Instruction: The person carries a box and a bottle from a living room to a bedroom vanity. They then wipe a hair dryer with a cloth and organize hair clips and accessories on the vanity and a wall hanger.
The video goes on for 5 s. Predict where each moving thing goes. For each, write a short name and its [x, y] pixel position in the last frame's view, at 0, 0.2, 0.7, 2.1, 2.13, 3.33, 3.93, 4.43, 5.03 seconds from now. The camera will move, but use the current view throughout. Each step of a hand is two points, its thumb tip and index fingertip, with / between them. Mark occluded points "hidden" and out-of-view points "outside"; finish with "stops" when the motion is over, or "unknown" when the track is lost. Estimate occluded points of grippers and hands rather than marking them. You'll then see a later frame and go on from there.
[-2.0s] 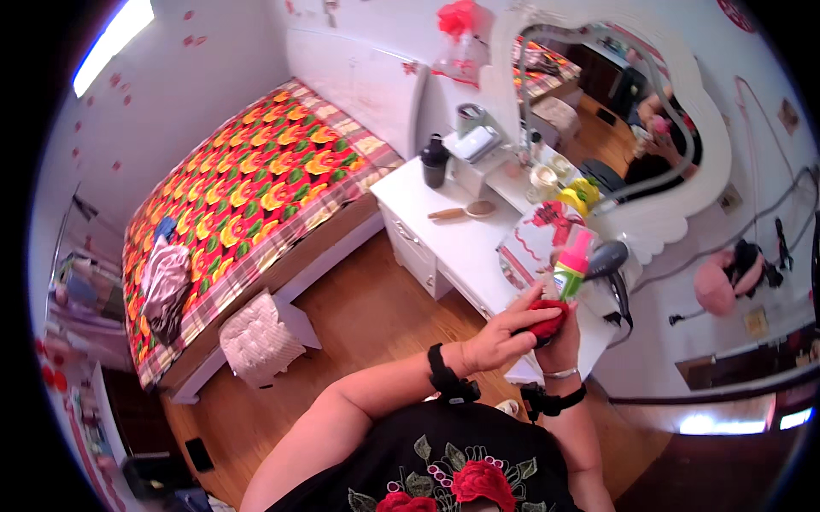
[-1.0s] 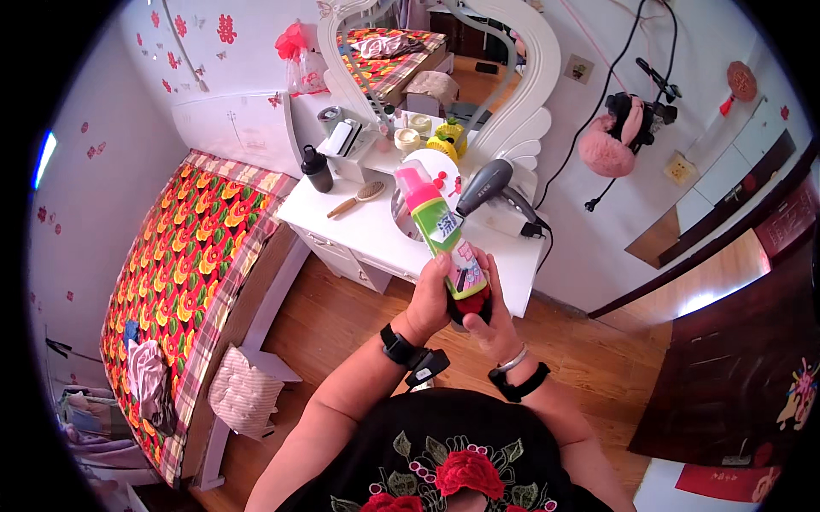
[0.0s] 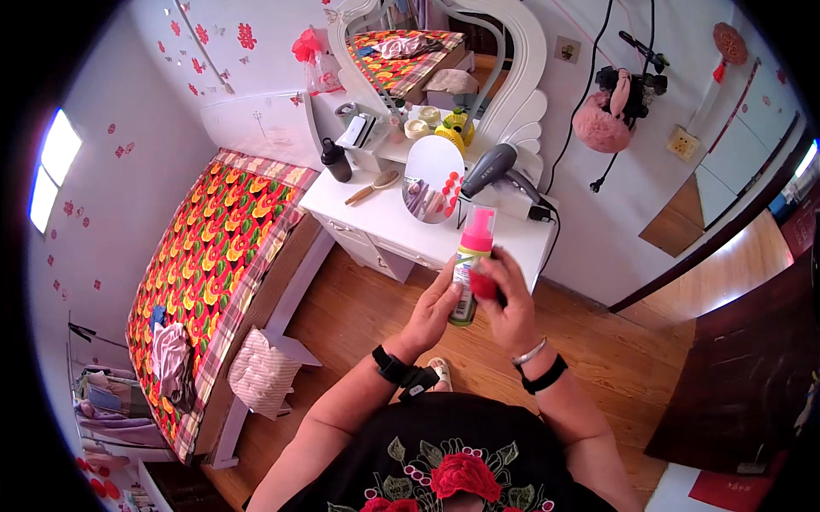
green spray bottle with pink cap: [470, 265] [471, 262] [472, 258] [459, 263] [461, 263] [434, 254] [433, 250] [427, 243] [475, 282]
red, navy and cream cloth: [486, 284] [489, 271] [487, 267] [465, 291] [470, 282] [488, 280] [482, 278] [473, 306] [510, 249]
left hand: [456, 285]/[460, 257] [461, 286]/[459, 250] [460, 277]/[465, 246] [438, 267]/[466, 272] [439, 268]/[468, 275] [418, 251]/[442, 246] [430, 255]/[454, 252] [448, 257]/[445, 237] [478, 308]/[482, 269]
right hand: [481, 297]/[483, 260] [482, 287]/[489, 249] [482, 286]/[484, 249] [473, 302]/[460, 276] [476, 294]/[465, 268] [483, 269]/[490, 261] [469, 288]/[475, 262] [478, 282]/[469, 274] [502, 254]/[502, 232]

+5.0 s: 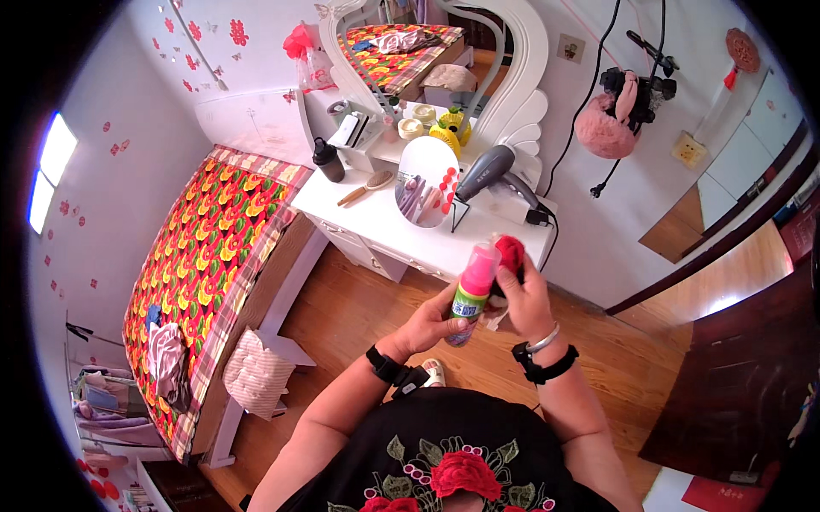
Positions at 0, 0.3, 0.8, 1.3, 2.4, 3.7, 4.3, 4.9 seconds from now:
green spray bottle with pink cap: [470, 296] [472, 311] [474, 301] [526, 260] hidden [544, 269] [538, 280] [528, 283]
red, navy and cream cloth: [507, 262] [506, 284] [499, 304] [543, 263] [587, 244] [539, 223] [532, 224] [534, 236]
left hand: [471, 324]/[478, 280] [455, 328]/[487, 318] [447, 286]/[476, 314] [526, 270]/[526, 248] [547, 208]/[543, 196] [543, 269]/[538, 258] [535, 277]/[531, 268] [525, 282]/[521, 272]
right hand: [499, 268]/[499, 243] [503, 290]/[489, 276] [511, 288]/[491, 275] [530, 264]/[532, 255] [586, 249]/[587, 244] [539, 234]/[536, 213] [537, 228]/[531, 217] [542, 237]/[534, 225]

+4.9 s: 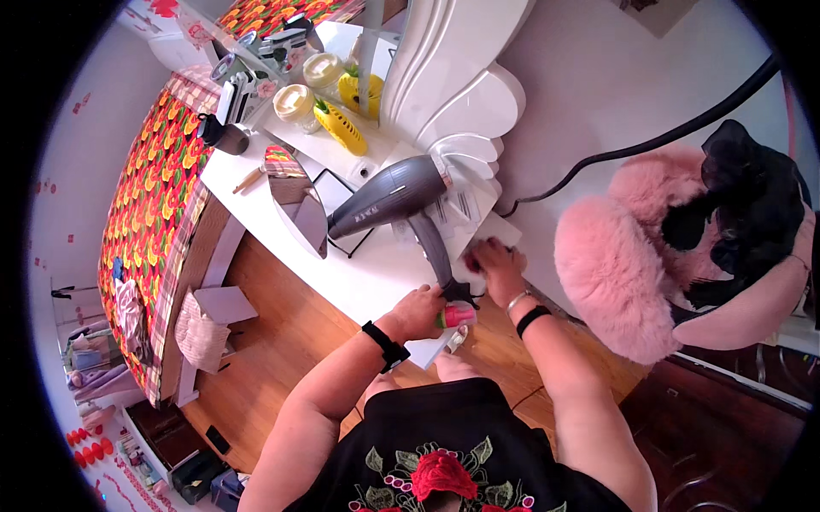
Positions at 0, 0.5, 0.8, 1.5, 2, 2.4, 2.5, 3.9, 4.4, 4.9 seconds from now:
green spray bottle with pink cap: [454, 315] [449, 315] [453, 315] [450, 313] [452, 316] [441, 340] [461, 328] [503, 237] stops
red, navy and cream cloth: [475, 259] [472, 269] [484, 237] [469, 271] [497, 266] [502, 273] [503, 278] [516, 314] [460, 367] [441, 342]
left hand: [439, 330]/[440, 310] [439, 330]/[440, 311] [442, 330]/[444, 311] [437, 329]/[439, 310] [437, 331]/[440, 308] [454, 360]/[460, 334] [477, 347]/[481, 321] [462, 330]/[459, 323] [443, 309]/[438, 290] [442, 282]/[439, 265]
right hand: [488, 262]/[480, 244] [485, 272]/[474, 252] [494, 247]/[490, 226] [476, 263]/[465, 252] [501, 262]/[508, 248] [512, 265]/[519, 251] [515, 264]/[523, 251] [524, 303]/[527, 292] [461, 361]/[459, 352] [442, 350]/[446, 333]

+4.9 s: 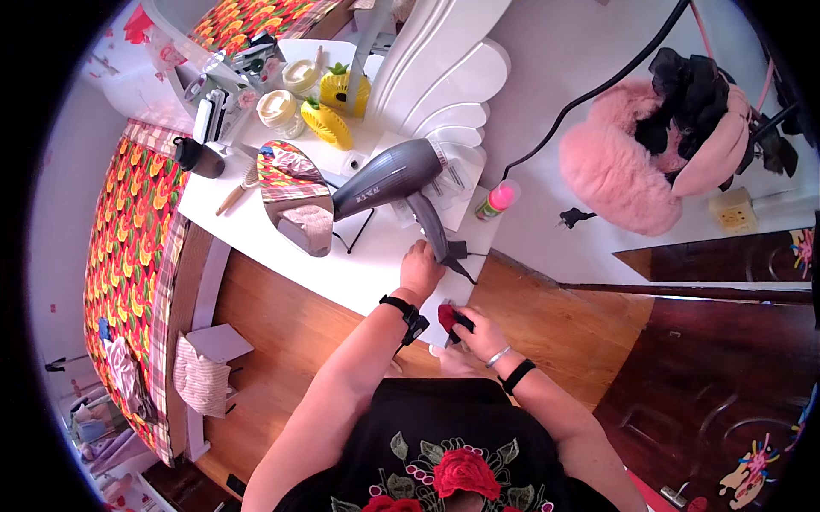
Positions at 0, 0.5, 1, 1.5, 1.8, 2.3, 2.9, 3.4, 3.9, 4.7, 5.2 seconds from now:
red, navy and cream cloth: [452, 321] [437, 301] [436, 312] [490, 319] [597, 283] [598, 257] [792, 356] hidden [750, 490] [687, 436] [718, 368]
black hair dryer power cord: [621, 74] [621, 74] [621, 74] [621, 74] [621, 74] hidden hidden hidden [741, 388] hidden [787, 420]
left hand: [440, 264]/[434, 249] [426, 274]/[424, 255] [409, 297]/[407, 283] [336, 336]/[339, 320] [229, 374]/[224, 351] [223, 428]/[210, 412] [238, 395]/[230, 376] [232, 377]/[229, 361] [277, 379]/[279, 364] [331, 435]/[331, 420] [362, 452]/[360, 437]
right hand: [455, 329]/[455, 312] [440, 309]/[438, 283] [420, 318]/[416, 298] [516, 306]/[510, 297] [620, 247]/[629, 229] [617, 216]/[610, 208] unknown

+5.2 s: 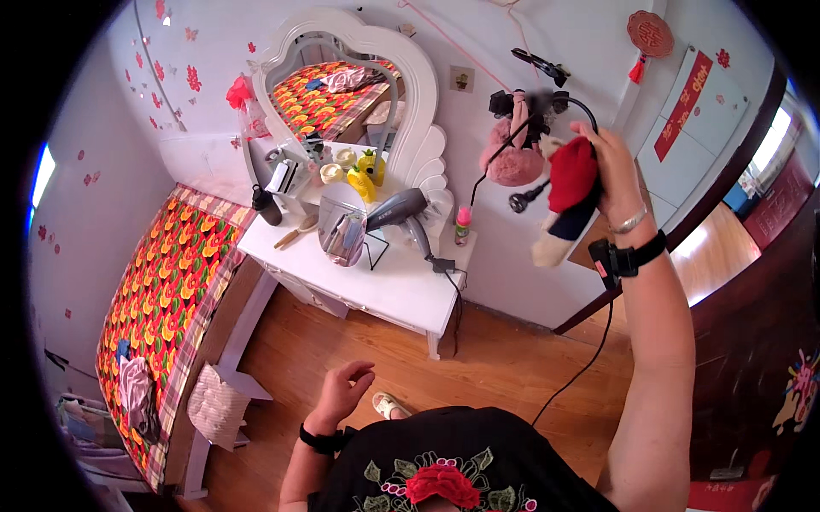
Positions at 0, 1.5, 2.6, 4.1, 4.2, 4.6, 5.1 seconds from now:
red, navy and cream cloth: [569, 192] [514, 383] [466, 347] [471, 391] [480, 392] [467, 384] [466, 394]
black hair dryer power cord: [525, 125] [508, 335] [417, 350] [360, 323] [354, 325] [375, 270] [414, 293]
left hand: [372, 377]/[371, 366] [488, 319]/[510, 316] [430, 350]/[431, 352] [254, 258]/[256, 256] [228, 253]/[232, 252] [242, 275]/[256, 269] [323, 306]/[330, 309]
right hand: [584, 127]/[570, 130] [507, 381]/[499, 371] [480, 331]/[475, 321] [471, 389]/[469, 375] [477, 390]/[476, 374] [466, 384]/[469, 366] [463, 393]/[473, 376]

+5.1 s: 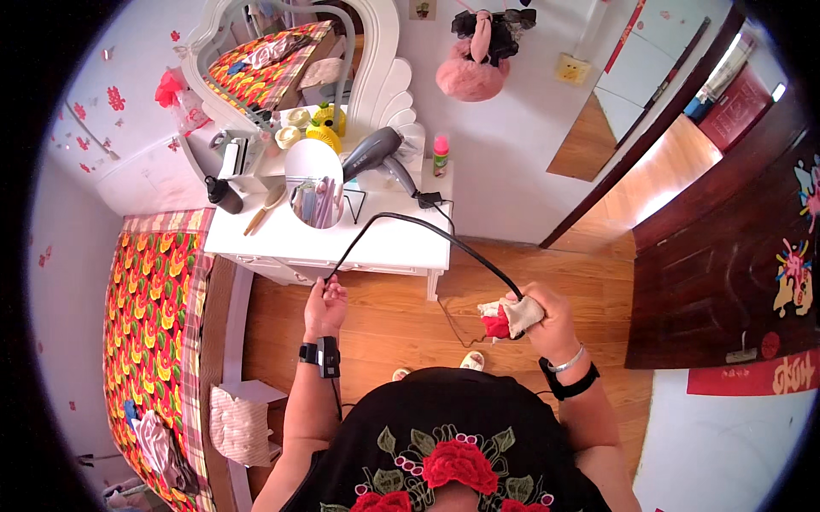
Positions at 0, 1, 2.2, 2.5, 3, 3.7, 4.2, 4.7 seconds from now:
red, navy and cream cloth: [511, 317] [444, 324] [530, 269] [526, 254] [480, 265] [483, 221] [481, 172] [460, 121]
black hair dryer power cord: [429, 227] [400, 303] [402, 334] [439, 290] [427, 269] [336, 271] [341, 292] [322, 141]
left hand: [317, 278]/[325, 278] [399, 310]/[422, 302] [155, 483]/[160, 478] [242, 407]/[253, 398] [452, 273]/[450, 262] [168, 381]/[180, 382] [190, 471]/[188, 474] [229, 410]/[238, 407]
right hand: [507, 318]/[514, 297] [447, 326]/[442, 311] [532, 265]/[527, 261] [527, 255]/[523, 242] [483, 260]/[472, 247] [488, 220]/[477, 209] [482, 174]/[473, 159] [463, 106]/[456, 87]

